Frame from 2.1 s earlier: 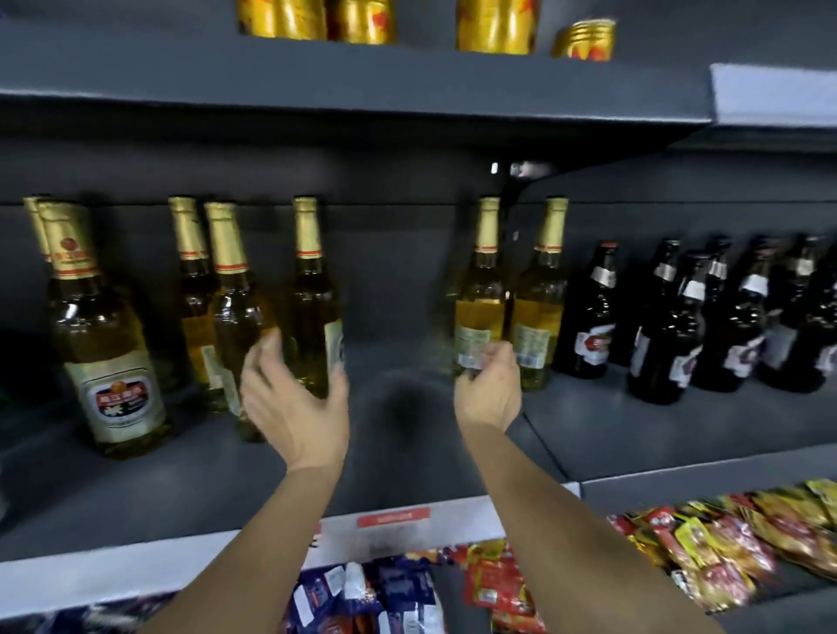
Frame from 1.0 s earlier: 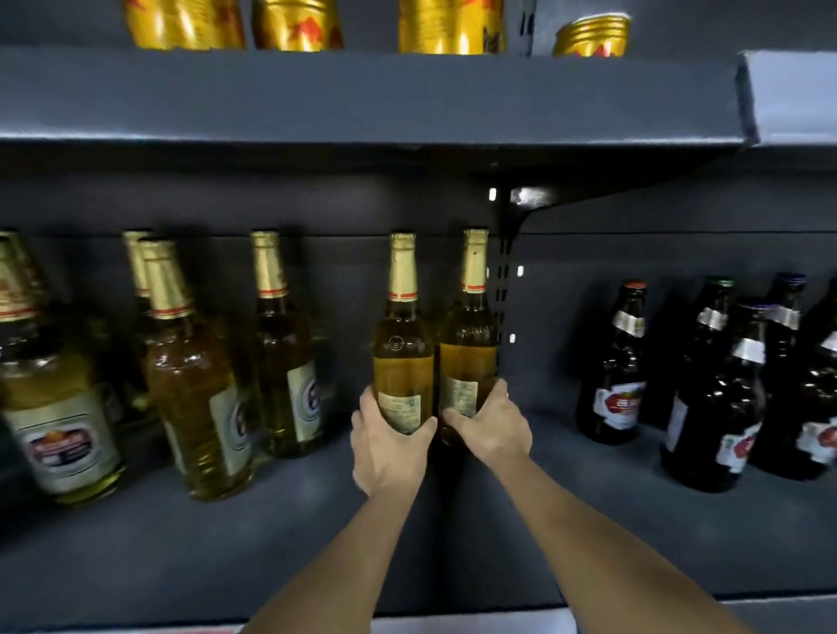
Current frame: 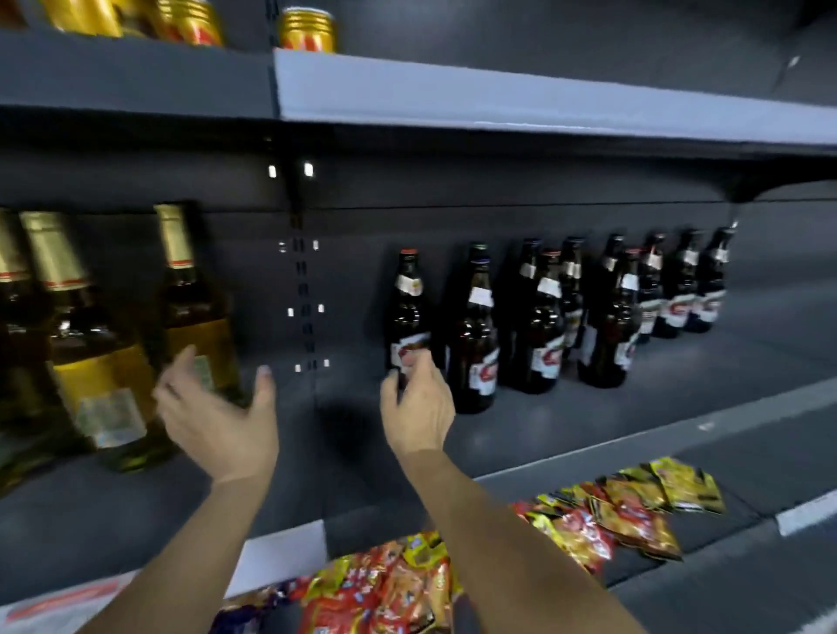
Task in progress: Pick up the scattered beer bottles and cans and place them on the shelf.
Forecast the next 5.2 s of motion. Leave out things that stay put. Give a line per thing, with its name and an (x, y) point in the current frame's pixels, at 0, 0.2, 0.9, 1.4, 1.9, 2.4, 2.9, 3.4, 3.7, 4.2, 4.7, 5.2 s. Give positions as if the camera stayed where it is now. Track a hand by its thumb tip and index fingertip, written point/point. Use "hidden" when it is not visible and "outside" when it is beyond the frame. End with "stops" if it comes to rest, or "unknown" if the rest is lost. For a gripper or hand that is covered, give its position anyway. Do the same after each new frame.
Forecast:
dark beer bottle with blue cap: (473, 346) (473, 346) (471, 336) (378, 354) (354, 332) stops
dark beer bottle with red cap: (540, 331) (540, 331) (541, 323) (535, 331) (536, 330) (499, 339) (297, 337) (283, 336) (281, 331) (282, 341) stops
dark beer bottle with orange cap: (612, 327) (612, 327) (612, 327) (612, 327) (612, 327) (612, 327) (612, 327) (612, 327) (612, 327) (612, 327) (608, 328) (583, 332)
left hand: (268, 374)/(204, 359) (420, 394)/(378, 368) (500, 368)/(451, 347) (418, 382)/(375, 365) (378, 367)/(351, 338) (357, 357)/(321, 343) (336, 373)/(284, 338) (305, 360)/(269, 339) (289, 363)/(254, 330) (368, 366)/(344, 346) (554, 368)/(535, 358) (556, 363)/(528, 346)
right hand: (400, 371)/(408, 367) (512, 371)/(518, 368) (520, 366)/(572, 339) (510, 370)/(547, 354) (510, 372)/(547, 355) (472, 386)/(512, 370) (292, 398)/(320, 369) (273, 408)/(305, 359) (290, 393)/(315, 349) (539, 340)/(550, 338) (606, 364)/(653, 340) (555, 366)/(600, 355)

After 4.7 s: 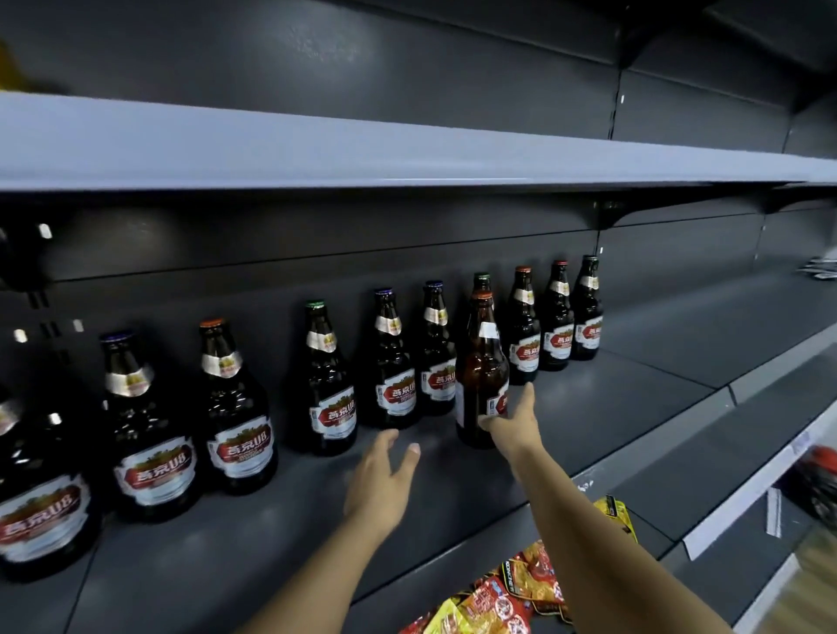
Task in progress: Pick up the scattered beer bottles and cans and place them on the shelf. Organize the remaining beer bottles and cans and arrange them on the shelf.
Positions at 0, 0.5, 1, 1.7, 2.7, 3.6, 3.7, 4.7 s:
dark beer bottle with orange cap: (481, 376) (448, 389) (206, 434) outside outside hidden hidden hidden
left hand: (414, 441)/(399, 426) (412, 437)/(387, 415) (240, 505)/(193, 461) outside/(2, 536) unknown
right hand: (481, 420)/(529, 384) (420, 436)/(471, 413) (209, 504)/(245, 472) outside/(49, 559) unknown

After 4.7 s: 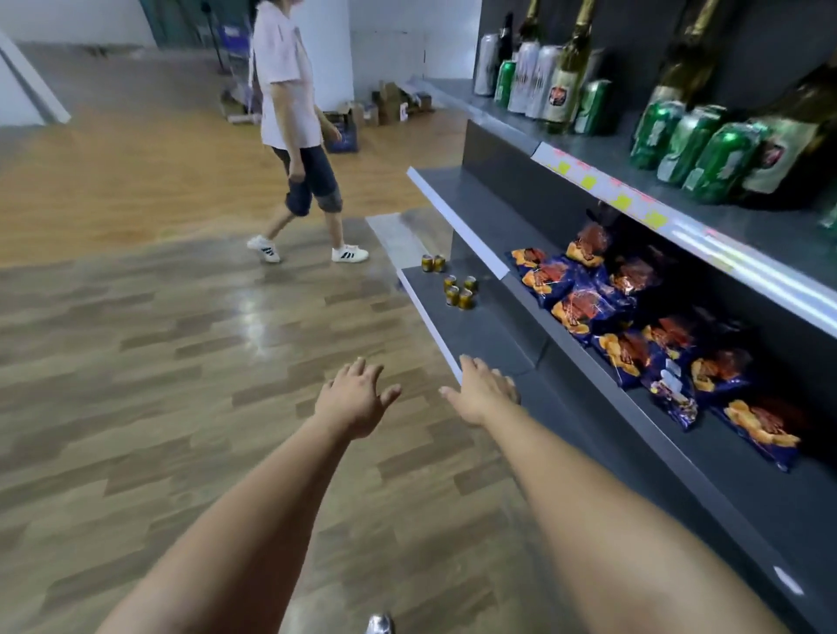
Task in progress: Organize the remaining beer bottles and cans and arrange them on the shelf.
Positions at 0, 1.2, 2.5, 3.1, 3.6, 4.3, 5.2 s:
tall white beer can: (487, 65) (487, 65) (487, 65) (487, 65) (487, 65) (487, 65) (481, 86)
left hand: (398, 384)/(379, 363) (406, 166)/(399, 164) (456, 85)/(460, 79) (471, 84)/(480, 77) (492, 61)/(497, 67) (502, 72)/(503, 75) (475, 99)/(497, 75)
right hand: (441, 385)/(464, 356) (421, 166)/(432, 162) (453, 62)/(460, 60) (478, 56)/(497, 55) (494, 55)/(509, 56) (492, 59)/(507, 52) (499, 80)/(509, 82)

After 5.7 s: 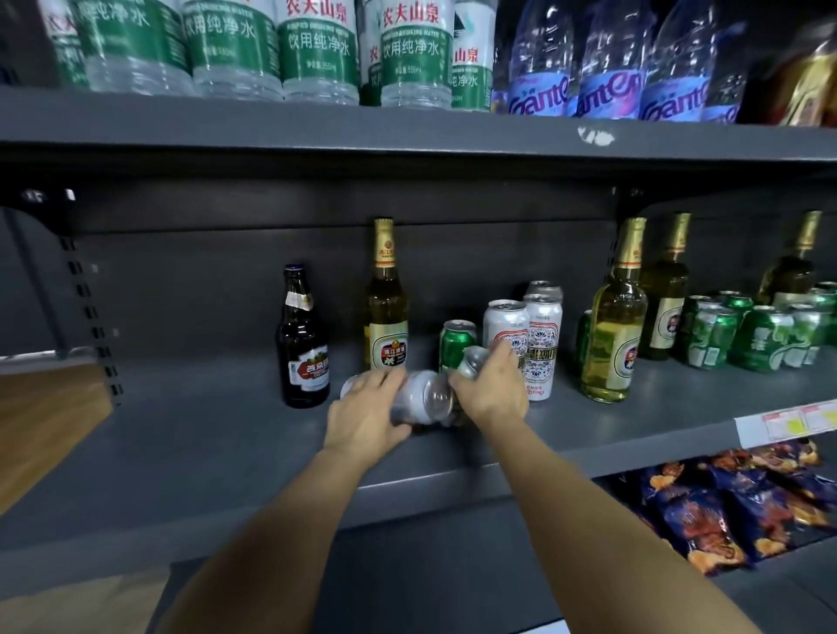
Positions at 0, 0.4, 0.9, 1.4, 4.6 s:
dark beer bottle with blue cap: (302, 342) (302, 342) (302, 342) (299, 333) outside
tall white beer can: (403, 396) (380, 364) (384, 363) (384, 363) hidden
green soda can: (468, 379) (444, 381) (452, 375) (452, 375) hidden
left hand: (411, 422)/(407, 369) (401, 353)/(370, 350) (334, 337)/(308, 330) (319, 374)/(277, 356) outside
right hand: (453, 371)/(491, 354) (431, 362)/(457, 336) (363, 306)/(368, 283) (272, 347)/(324, 324) outside

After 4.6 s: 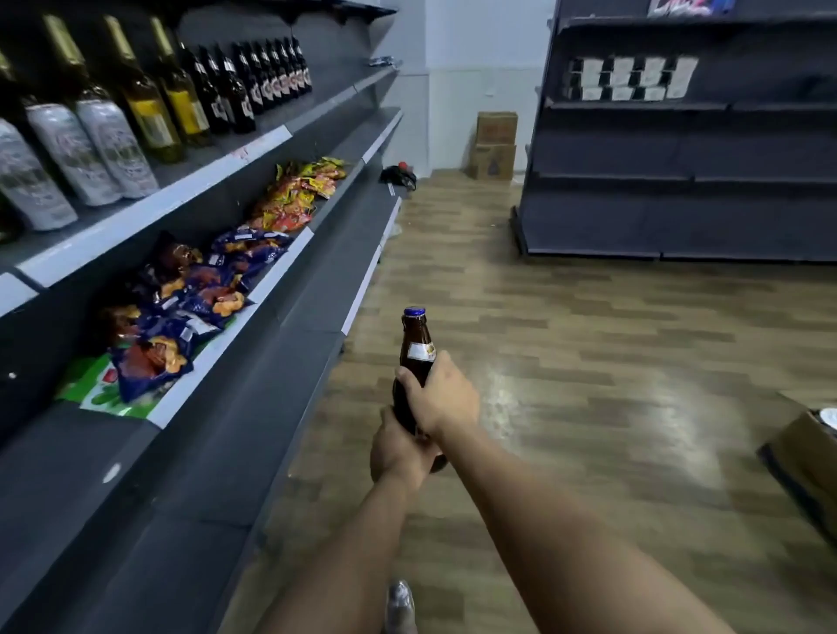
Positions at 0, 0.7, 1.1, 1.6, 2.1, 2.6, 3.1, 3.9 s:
dark beer bottle with blue cap: (417, 386) (372, 225) (371, 167) (338, 116) (284, 73) (257, 85) stops
left hand: (438, 415)/(419, 414) (384, 246)/(370, 245) (383, 185)/(370, 188) (350, 139)/(337, 136) (294, 90)/(281, 88) (273, 96)/(256, 100) (268, 106)/(251, 104) (248, 111)/(223, 111)
right hand: (402, 364)/(429, 370) (362, 210)/(378, 216) (364, 155)/(377, 161) (331, 107)/(343, 110) (283, 80)/(290, 70) (259, 93)/(265, 87) (257, 94)/(258, 86) (258, 101)/(259, 87)

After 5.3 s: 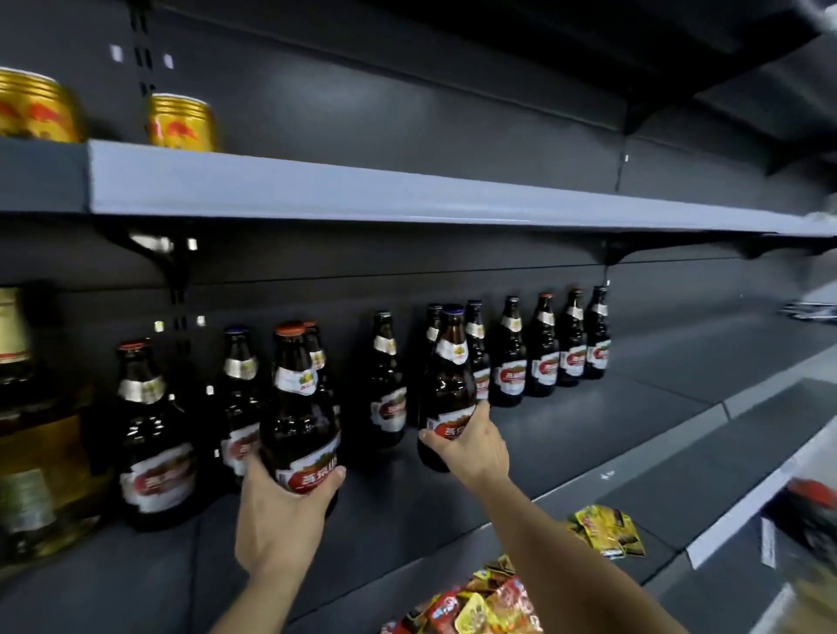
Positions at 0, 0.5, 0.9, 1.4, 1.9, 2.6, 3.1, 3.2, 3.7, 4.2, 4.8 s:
dark beer bottle with orange cap: (299, 425) (532, 385) (563, 368) (602, 350) (622, 347) (627, 344) (645, 341) (645, 341) hidden hidden hidden
dark beer bottle with blue cap: (449, 390) (630, 372) (641, 353) (641, 343) (634, 343) (631, 344) (672, 334) (672, 334) hidden hidden hidden
left hand: (349, 466)/(280, 442) (559, 413)/(503, 403) (583, 395)/(529, 382) (612, 377)/(562, 366) (617, 380)/(576, 366) (614, 378)/(569, 361) (539, 377)/(519, 376) (510, 385)/(488, 384) (333, 449)/(289, 456) (195, 480)/(96, 496) (198, 455)/(125, 454)
right hand: (426, 429)/(473, 409) (612, 405)/(639, 392) (622, 381)/(645, 373) (626, 369)/(643, 362) (627, 382)/(634, 360) (624, 383)/(632, 357) (657, 340)/(651, 326) (617, 351)/(610, 330) (417, 429)/(407, 408) (238, 427)/(272, 363) (210, 400)/(256, 381)

